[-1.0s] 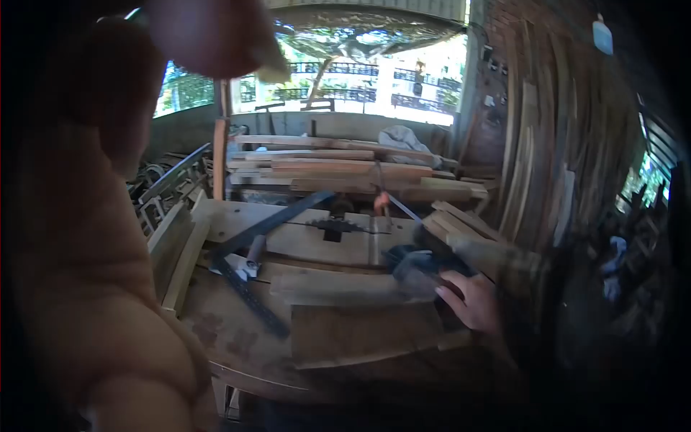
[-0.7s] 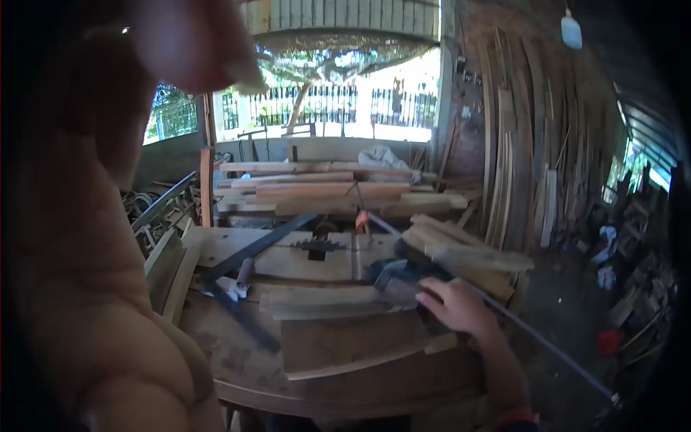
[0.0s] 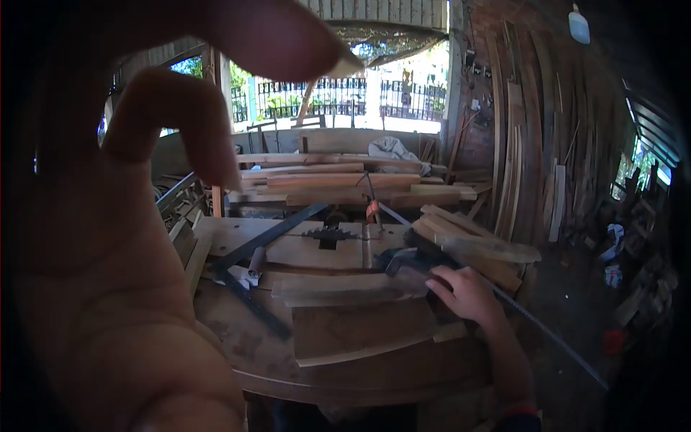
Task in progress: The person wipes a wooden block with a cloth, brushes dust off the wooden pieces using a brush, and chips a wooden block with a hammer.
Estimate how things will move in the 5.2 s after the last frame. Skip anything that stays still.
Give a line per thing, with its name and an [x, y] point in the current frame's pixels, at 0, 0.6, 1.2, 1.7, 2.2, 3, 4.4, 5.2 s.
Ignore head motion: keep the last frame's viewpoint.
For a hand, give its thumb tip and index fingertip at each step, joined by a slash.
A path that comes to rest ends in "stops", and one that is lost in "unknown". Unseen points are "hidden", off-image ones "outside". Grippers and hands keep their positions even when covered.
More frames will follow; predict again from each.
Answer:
claw hammer with wooden handle: [416, 275] [422, 271] [437, 266] [451, 261] [439, 266] [442, 259] [393, 275] [406, 273]
left hand: [137, 318]/[133, 110] [363, 303]/[340, 277] [353, 301]/[323, 283] [352, 303]/[324, 282] [354, 303]/[325, 282] [354, 303]/[325, 284] [362, 305]/[333, 286] [361, 304]/[331, 287]
right hand: [432, 283]/[436, 271] [438, 280]/[449, 279] [442, 277]/[458, 278] [456, 269]/[474, 275] [446, 271]/[465, 276] [442, 272]/[458, 277] [402, 283]/[427, 289] [409, 289]/[434, 289]

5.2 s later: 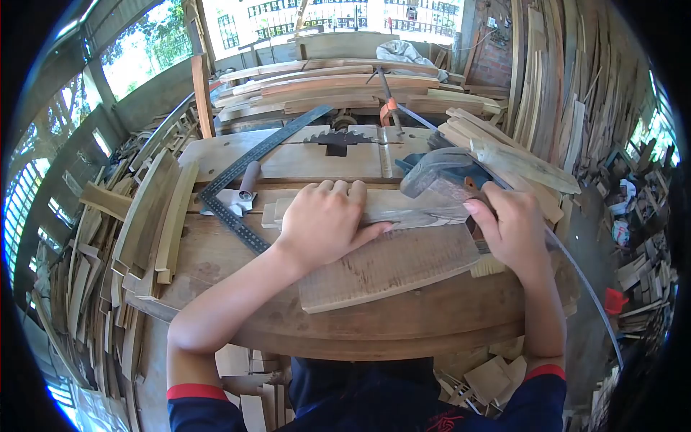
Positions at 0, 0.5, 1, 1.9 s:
claw hammer with wooden handle: [448, 187] [453, 178] [445, 179] [492, 185]
right hand: [453, 209]/[482, 212] [460, 199]/[486, 208] [456, 196]/[484, 208] [506, 188]/[522, 200]

